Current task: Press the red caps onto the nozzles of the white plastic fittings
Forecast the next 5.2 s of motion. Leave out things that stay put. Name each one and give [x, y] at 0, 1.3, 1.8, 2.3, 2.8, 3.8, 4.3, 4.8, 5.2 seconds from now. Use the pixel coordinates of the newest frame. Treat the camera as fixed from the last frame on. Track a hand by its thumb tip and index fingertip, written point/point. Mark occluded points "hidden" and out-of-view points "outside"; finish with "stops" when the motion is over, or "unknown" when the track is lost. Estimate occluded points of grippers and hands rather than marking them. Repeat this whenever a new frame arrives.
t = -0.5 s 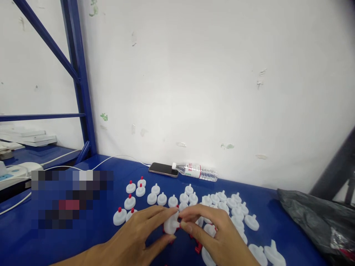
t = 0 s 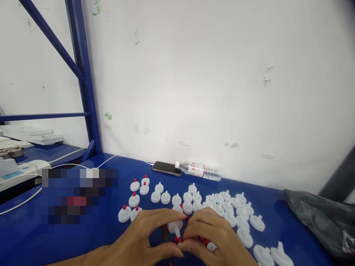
white plastic nozzle fitting: [175, 226] [175, 229] [171, 220] [153, 177] [138, 167] [139, 178] stops
small red cap: [178, 239] [178, 240] [170, 228] hidden hidden [139, 172] stops
left hand: [171, 255]/[174, 215] [183, 246]/[186, 223] [171, 234]/[183, 217] [158, 181]/[160, 174] [145, 165]/[144, 164] [144, 169]/[142, 169] [160, 184]/[158, 183] [160, 189]/[157, 191] [159, 190]/[164, 188]
right hand: [183, 242]/[186, 247] [184, 240]/[182, 242] [184, 234]/[180, 237] [189, 229]/[180, 230] [192, 228]/[182, 231] [193, 224]/[185, 225] [197, 219]/[188, 220] [186, 233]/[182, 234] [184, 244]/[184, 245]

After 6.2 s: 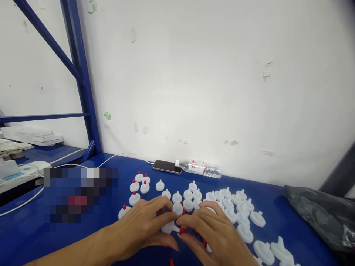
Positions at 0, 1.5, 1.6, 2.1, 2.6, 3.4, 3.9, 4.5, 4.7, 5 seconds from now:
white plastic nozzle fitting: [169, 227] hidden hidden [179, 264] [183, 238] [182, 232] [183, 233] [176, 257] [176, 257] [174, 228]
small red cap: hidden hidden hidden hidden hidden [176, 219] [176, 222] [167, 251] [166, 258] [169, 239]
left hand: [178, 251]/[179, 220] [168, 243]/[177, 247] [165, 244]/[174, 246] [167, 237]/[170, 243] [165, 225]/[180, 226] [176, 216]/[178, 221] [179, 224]/[180, 222] outside/[191, 225] outside/[195, 249] outside/[184, 230]
right hand: [185, 229]/[179, 225] [182, 259]/[185, 258] [181, 260]/[182, 264] [188, 257]/[187, 261] [192, 230]/[186, 236] [196, 226]/[185, 229] [196, 224]/[186, 228] [189, 243]/[178, 251] [189, 242]/[176, 248] [197, 233]/[176, 229]

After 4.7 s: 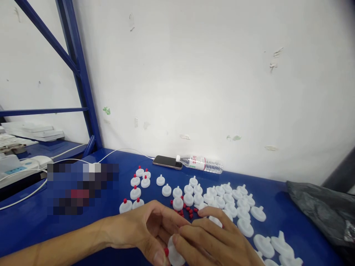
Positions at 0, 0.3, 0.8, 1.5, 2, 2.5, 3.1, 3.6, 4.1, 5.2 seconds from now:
white plastic nozzle fitting: [176, 251] [175, 222] [162, 187] [163, 206] hidden hidden hidden [149, 196] stops
white plastic nozzle fitting: [166, 191] [166, 191] [166, 191] [166, 191] [166, 191] [163, 198] [187, 212] [191, 210] [185, 218] [180, 232]
small red cap: [166, 252] [169, 233] [167, 220] [166, 209] hidden hidden [149, 191] stops
small red cap: hidden hidden hidden hidden hidden hidden hidden hidden [175, 217] [175, 243]
left hand: outside/[195, 243] [170, 265]/[185, 224] [170, 193]/[167, 184] [169, 212]/[172, 207] [156, 194]/[164, 196] [163, 194]/[167, 197] [175, 214]/[176, 213] [176, 228]/[181, 228] [176, 220]/[184, 218] outside/[190, 226]
right hand: [190, 236]/[176, 242] [198, 227]/[177, 223] [204, 219]/[184, 215] [202, 208]/[191, 208] [201, 210]/[190, 211] [201, 211]/[190, 212] [192, 214]/[187, 203] [199, 212]/[191, 209] [193, 218]/[185, 216] [190, 227]/[179, 222]

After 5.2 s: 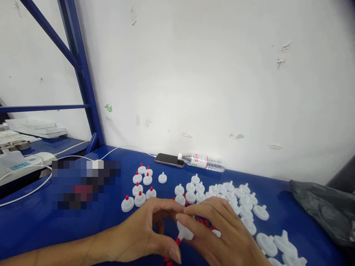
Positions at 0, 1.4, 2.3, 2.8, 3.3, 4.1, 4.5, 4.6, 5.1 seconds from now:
white plastic nozzle fitting: [185, 230] [176, 207] [174, 220] [178, 226] [182, 226] [179, 227] [173, 201] [169, 201] [167, 208]
left hand: outside/[193, 223] [186, 228]/[186, 204] [188, 245]/[187, 235] [189, 258]/[186, 238] [190, 257]/[195, 234] [182, 254]/[189, 248] [180, 208]/[183, 198] [178, 200]/[180, 198] [171, 200]/[174, 211]
right hand: [194, 225]/[183, 219] [187, 231]/[176, 212] [186, 231]/[177, 217] [185, 230]/[179, 221] [187, 227]/[179, 217] [187, 226]/[175, 218] [201, 210]/[186, 202] [203, 209]/[189, 205] [196, 213]/[189, 215]

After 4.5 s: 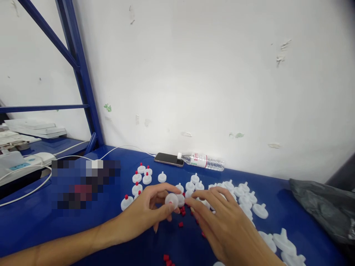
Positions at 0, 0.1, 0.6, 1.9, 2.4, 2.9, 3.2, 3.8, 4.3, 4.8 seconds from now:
white plastic nozzle fitting: [172, 200] [168, 200] [166, 207] [157, 209] stops
white plastic nozzle fitting: [162, 177] [162, 177] [162, 177] [166, 200] [167, 202] [172, 204] [174, 217] [180, 218] [176, 212] [174, 206]
small red cap: hidden hidden hidden hidden hidden hidden hidden hidden [175, 223] [173, 216]
left hand: [179, 207]/[182, 197] [177, 199]/[179, 197] [170, 200]/[173, 210] [166, 193]/[174, 192] [166, 199]/[170, 199] [172, 208]/[180, 200] [179, 235]/[185, 213] [188, 243]/[191, 218] [177, 234]/[187, 212] [176, 222]/[181, 205]
right hand: [200, 209]/[185, 201] [202, 207]/[188, 203] [195, 212]/[188, 214] [194, 214]/[185, 218] [194, 215]/[189, 223] [204, 209]/[189, 211] [196, 218]/[184, 223] [190, 224]/[183, 233] [186, 226]/[180, 225] [200, 204]/[190, 201]

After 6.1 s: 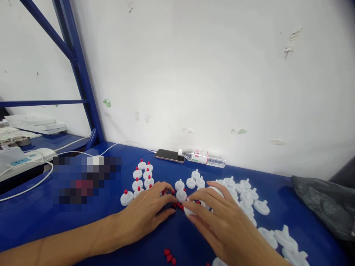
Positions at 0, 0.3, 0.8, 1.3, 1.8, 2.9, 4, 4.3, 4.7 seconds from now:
white plastic nozzle fitting: [189, 210] [189, 221] [188, 217] [189, 223] [192, 225] [190, 217] [176, 215] [175, 209] [175, 208]
small red cap: hidden hidden hidden hidden hidden [179, 217] [177, 224] [175, 218] [175, 220]
left hand: [170, 209]/[179, 204] [170, 203]/[177, 205] [178, 219]/[184, 219] [178, 226]/[188, 222] [180, 229]/[190, 226] [185, 227]/[182, 219] [183, 238]/[188, 226] [179, 229]/[182, 220] [176, 227]/[180, 212]
right hand: [193, 213]/[184, 208] [189, 225]/[184, 223] [196, 216]/[190, 229] [196, 220]/[184, 223] [194, 220]/[176, 211] [192, 223]/[179, 208] [186, 230]/[178, 211] [193, 208]/[184, 193] [201, 203]/[186, 193]

